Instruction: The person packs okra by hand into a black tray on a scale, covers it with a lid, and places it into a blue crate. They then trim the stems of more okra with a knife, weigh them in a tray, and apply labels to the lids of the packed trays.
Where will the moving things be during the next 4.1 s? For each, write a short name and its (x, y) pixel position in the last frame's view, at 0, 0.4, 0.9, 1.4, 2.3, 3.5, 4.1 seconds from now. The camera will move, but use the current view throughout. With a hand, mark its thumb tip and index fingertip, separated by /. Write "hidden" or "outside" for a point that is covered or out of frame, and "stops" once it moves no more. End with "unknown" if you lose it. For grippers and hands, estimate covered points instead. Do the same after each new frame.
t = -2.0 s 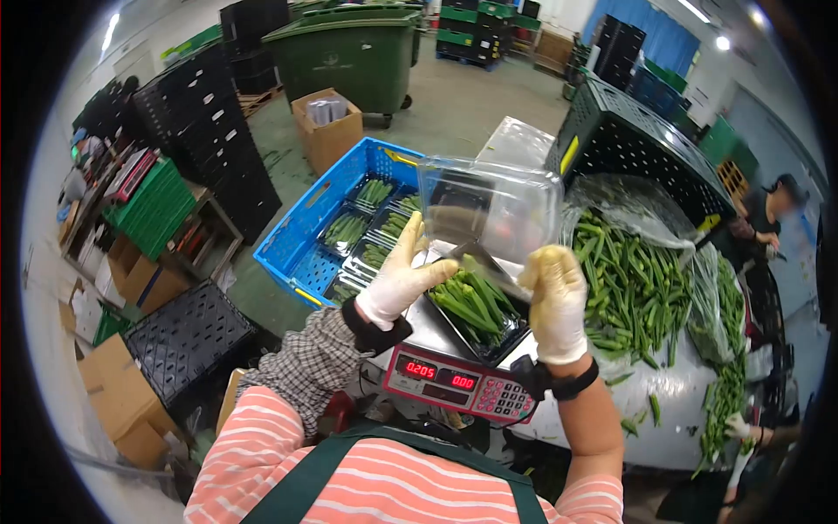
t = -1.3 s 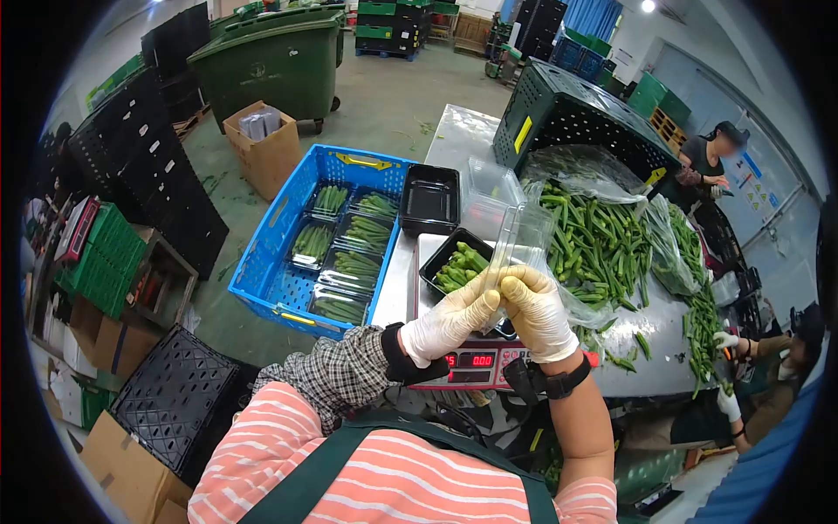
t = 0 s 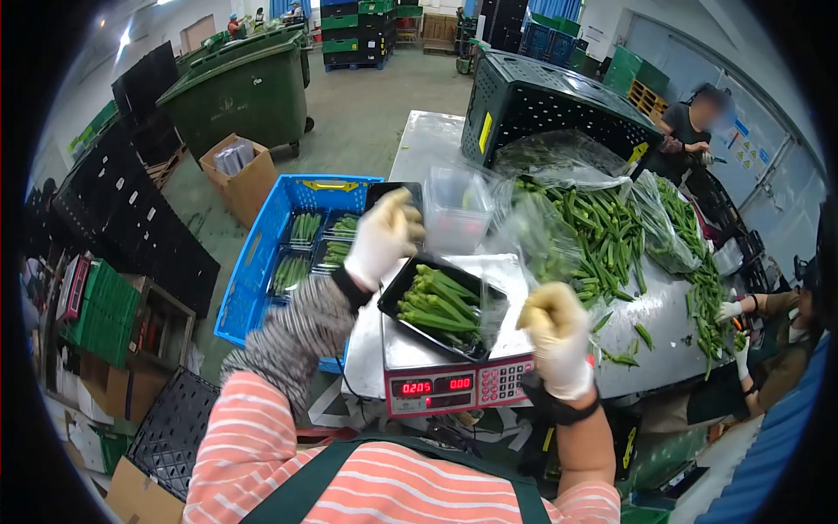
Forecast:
clear plastic lid: (530, 269) (613, 291) (508, 265) (449, 293) (364, 272) (337, 278) (334, 280)
okra pod: hidden hidden hidden hidden (619, 353) (599, 285) (571, 334)
left hand: (404, 218)/(410, 197) (432, 171)/(431, 174) (434, 245)/(441, 226) (396, 290)/(395, 260) (313, 292)/(324, 273) (288, 308)/(299, 288) (281, 308)/(294, 292)
right hand: (531, 310)/(531, 310) (649, 347)/(644, 345) (586, 295)/(577, 289) (493, 321)/(526, 301) (624, 358)/(625, 356) (589, 315)/(584, 315) (565, 347)/(566, 347)

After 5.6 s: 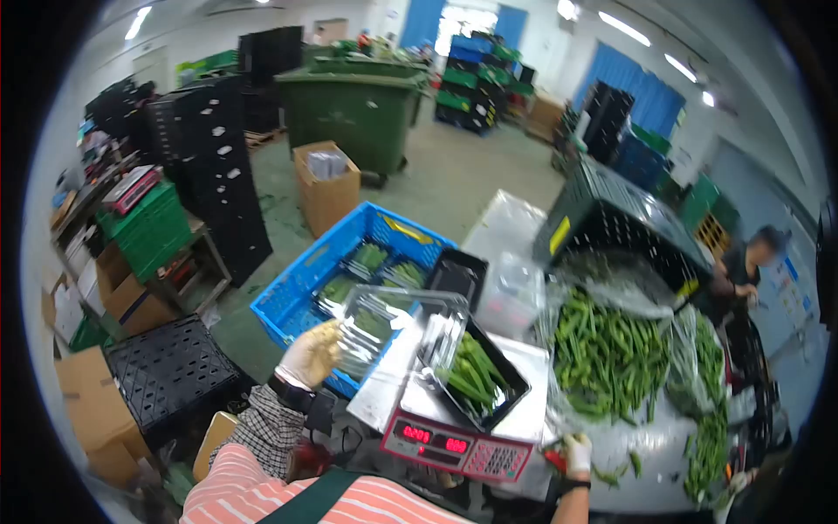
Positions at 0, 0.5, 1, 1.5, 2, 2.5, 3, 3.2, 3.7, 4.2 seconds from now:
clear plastic lid: (399, 338) (392, 328) (479, 345) (475, 370) (471, 378) (474, 385) (472, 383) (441, 361) (298, 293) (294, 310)
black tray filled with okra: (474, 375) (474, 375) (474, 375) (472, 374) (468, 381) (474, 387) (471, 385) (440, 364) (298, 296) (291, 311)
okra pod: (560, 445) (542, 371) (485, 355) hidden hidden hidden hidden hidden hidden hidden
left hand: (334, 332)/(343, 321) (326, 322)/(342, 314) (412, 320)/(421, 305) (438, 340)/(440, 328) (436, 337)/(444, 334) (450, 326)/(452, 333) (434, 344)/(435, 343) (389, 345)/(396, 320) (294, 296)/(293, 270) (288, 297)/(295, 278)
right hand: (569, 435)/(570, 434) (552, 381)/(558, 373) (515, 398)/(537, 378) (504, 407)/(532, 398) (513, 402)/(530, 376) (517, 406)/(523, 373) (516, 399)/(514, 388) (490, 375)/(478, 359) (494, 400)/(482, 396) (538, 475)/(528, 476)

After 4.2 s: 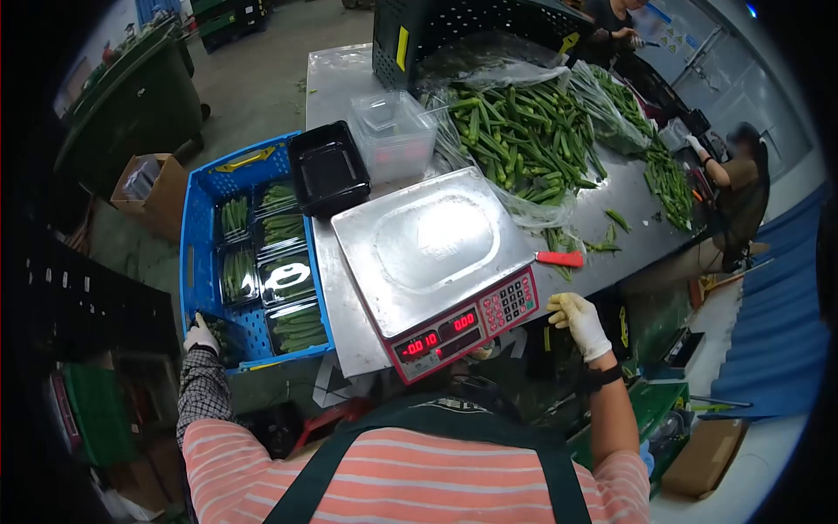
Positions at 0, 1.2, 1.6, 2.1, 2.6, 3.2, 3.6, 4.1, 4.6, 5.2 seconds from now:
black plastic tray: (327, 165) (322, 170) (311, 162) (418, 231) (424, 239) stops
bunch of okra pods: hidden hidden hidden hidden (543, 148) (578, 221) (573, 224) (574, 207) (571, 219) (581, 212)
left hand: (206, 332)/(194, 310) (337, 188)/(330, 184) (345, 188)/(338, 178) (492, 285)/(480, 255) (613, 232)/(600, 227) (577, 208)/(575, 209) (574, 213)/(563, 211) (576, 198)/(561, 194) (574, 208)/(556, 202) (587, 208)/(570, 201)
right hand: (562, 296)/(552, 301) (632, 235)/(628, 234) (626, 240)/(622, 239) (610, 208)/(605, 206) (543, 153)/(550, 166) (564, 170)/(562, 168) (540, 149)/(545, 146) (586, 186)/(580, 184) (589, 133)/(582, 128) (548, 123)/(560, 110)

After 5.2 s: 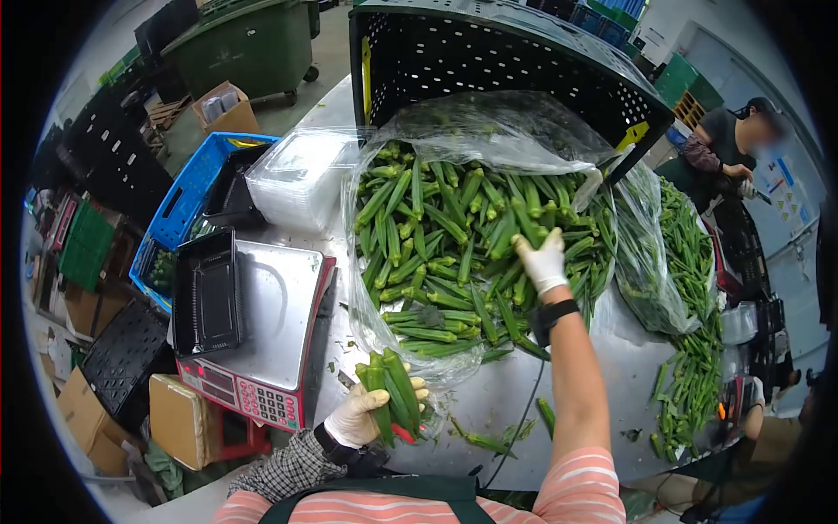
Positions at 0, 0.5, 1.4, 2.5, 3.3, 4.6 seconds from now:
bunch of okra pods: (390, 392) (379, 393) (398, 406) (214, 286) (208, 290) (208, 294)
curved okra pod: hidden hidden hidden (364, 373) (229, 270) (225, 235)
left hand: (387, 394)/(406, 366) (372, 389)/(392, 362) (392, 405)/(417, 378) (183, 278)/(190, 269) (166, 332)/(171, 302) (378, 379)/(403, 377)
right hand: (521, 240)/(561, 230) (513, 238)/(525, 224) (486, 268)/(497, 250) (361, 421)/(362, 376) (207, 300)/(220, 265) (409, 423)/(406, 380)

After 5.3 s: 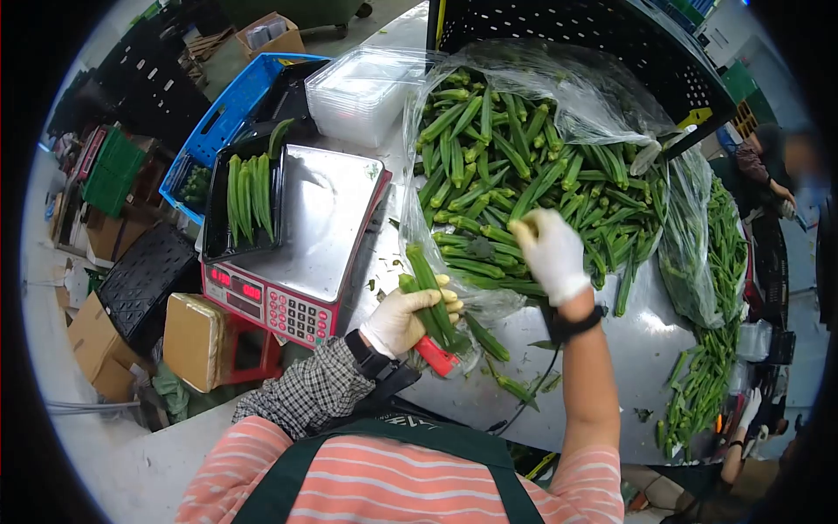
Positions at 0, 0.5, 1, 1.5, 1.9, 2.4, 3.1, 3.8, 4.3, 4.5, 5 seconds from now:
curved okra pod: (279, 135) (279, 135) (279, 135) (279, 135) (279, 135) (279, 135) (279, 135) (279, 135) (279, 135) (275, 140) (271, 162)
bunch of okra pods: (428, 296) (446, 335) (411, 314) (412, 314) (434, 318) (395, 322) (321, 313) (253, 212) (250, 190) stops
left hand: (437, 294)/(447, 280) (438, 300)/(466, 299) (403, 308)/(422, 286) (393, 305)/(417, 285) (412, 303)/(435, 291) (375, 322)/(399, 298) (280, 327)/(306, 287) (208, 222)/(217, 208) (130, 215)/(150, 196) (125, 218)/(142, 201) (147, 217)/(161, 205)
right hand: (509, 232)/(523, 232) (467, 304)/(457, 291) (473, 143)/(491, 144) (514, 218)/(516, 229) (465, 339)/(468, 337) (472, 191)/(462, 179) (454, 140)/(455, 135) (230, 251)/(238, 220) (263, 132)/(264, 117) (277, 131)/(277, 115) (263, 174)/(273, 169)

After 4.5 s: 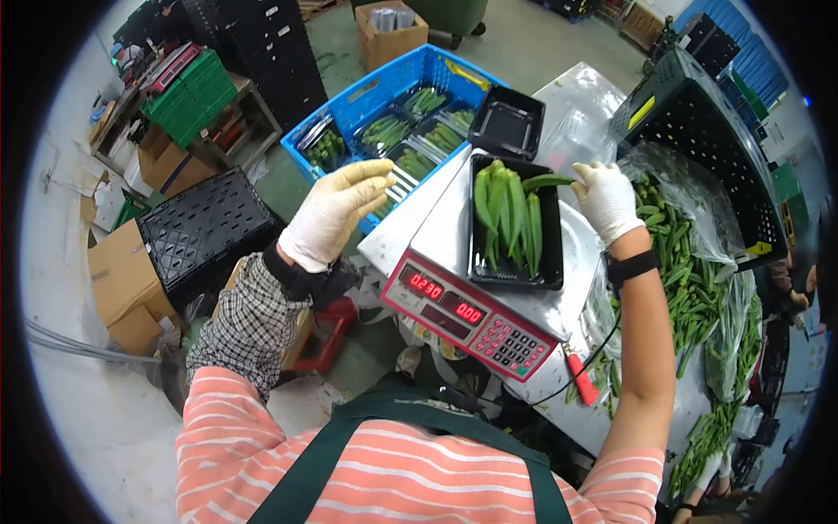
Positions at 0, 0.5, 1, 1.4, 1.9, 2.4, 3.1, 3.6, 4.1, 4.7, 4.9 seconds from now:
clear plastic lid: (584, 138) (584, 138) (584, 138) (584, 138) (584, 138) (584, 151) (509, 219) (512, 220) (512, 223) (516, 232) (515, 231)
curved okra pod: (547, 181) (543, 201) hidden hidden hidden hidden hidden hidden hidden hidden hidden
left hand: (380, 181)/(393, 167) (395, 192)/(406, 183) (391, 202)/(399, 182) (431, 221)/(446, 197) (491, 257)/(519, 224) (467, 231)/(482, 199) (482, 189)/(454, 150) (482, 183)/(474, 144) (468, 156)/(473, 162) (469, 172)/(469, 180) (466, 173)/(467, 182)
right hand: (579, 186)/(580, 170) (559, 219)/(567, 218) (637, 312)/(633, 316) (637, 326)/(634, 327) (645, 262)/(652, 252) (634, 165)/(633, 162) (556, 257)/(574, 233) (557, 257)/(574, 229) (555, 211)/(557, 182) (542, 162)/(535, 172) (549, 163)/(545, 175)

